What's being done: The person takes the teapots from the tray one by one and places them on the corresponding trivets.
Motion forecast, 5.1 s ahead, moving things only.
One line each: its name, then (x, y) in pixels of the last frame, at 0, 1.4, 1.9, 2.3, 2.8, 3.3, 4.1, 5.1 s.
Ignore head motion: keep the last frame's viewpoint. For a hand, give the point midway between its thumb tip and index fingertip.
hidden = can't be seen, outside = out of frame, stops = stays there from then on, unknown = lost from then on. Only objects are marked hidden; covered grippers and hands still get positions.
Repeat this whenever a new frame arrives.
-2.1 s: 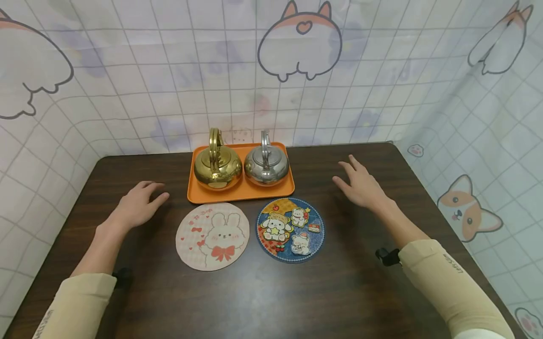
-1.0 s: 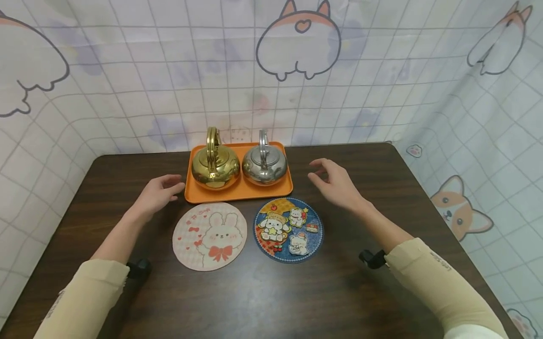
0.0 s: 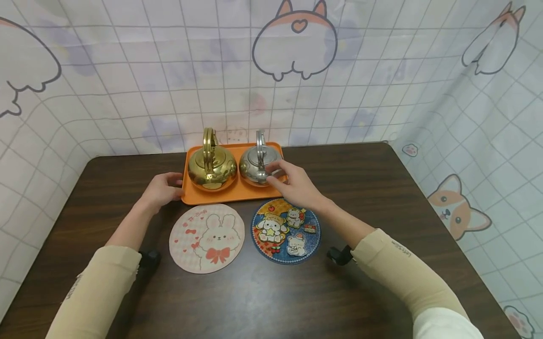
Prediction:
right hand: (266, 174) (227, 168) (218, 162) (213, 161) (209, 159) (210, 157) (211, 159) (211, 162)

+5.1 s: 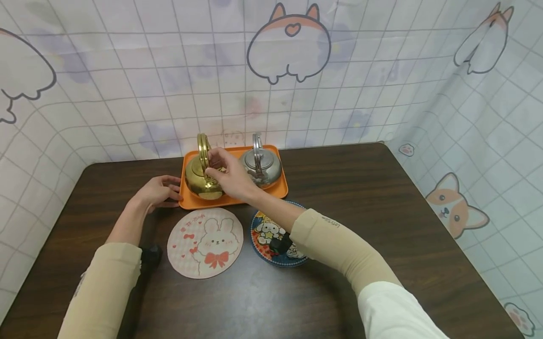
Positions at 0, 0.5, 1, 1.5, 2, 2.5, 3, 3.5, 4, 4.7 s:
gold teapot: (207, 176) (205, 180) (203, 185) (205, 190) (208, 196) (209, 204) (209, 214) (208, 221) (204, 227) (207, 228)
right hand: (207, 165) (206, 169) (204, 174) (208, 179) (210, 185) (209, 195) (209, 206) (206, 214) (201, 223) (216, 217)

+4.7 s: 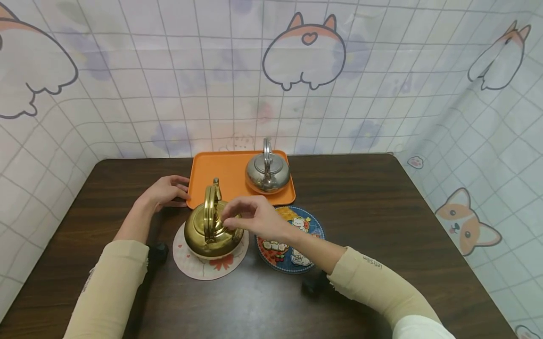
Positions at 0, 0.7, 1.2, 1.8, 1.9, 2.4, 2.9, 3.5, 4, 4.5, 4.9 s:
silver teapot: (268, 172) (268, 172) (268, 172) (268, 172) (268, 172) (267, 172) (267, 173) (269, 173) (274, 175) (279, 177) (283, 181)
right hand: (226, 218) (255, 193) (266, 175) (272, 164) (271, 163) (265, 163) (266, 164) (270, 163) (277, 165) (283, 168) (286, 172)

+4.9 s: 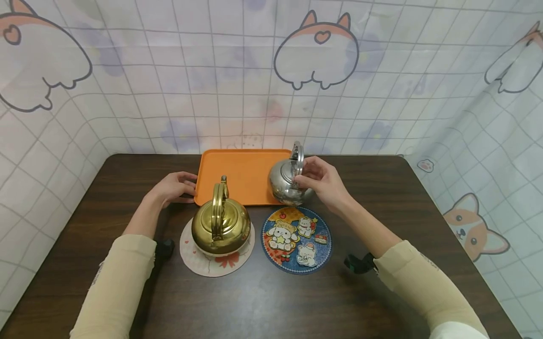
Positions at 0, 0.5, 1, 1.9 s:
silver teapot: (291, 181) (296, 184) (300, 189) (301, 200)
right hand: (295, 172) (300, 178) (304, 182) (308, 197)

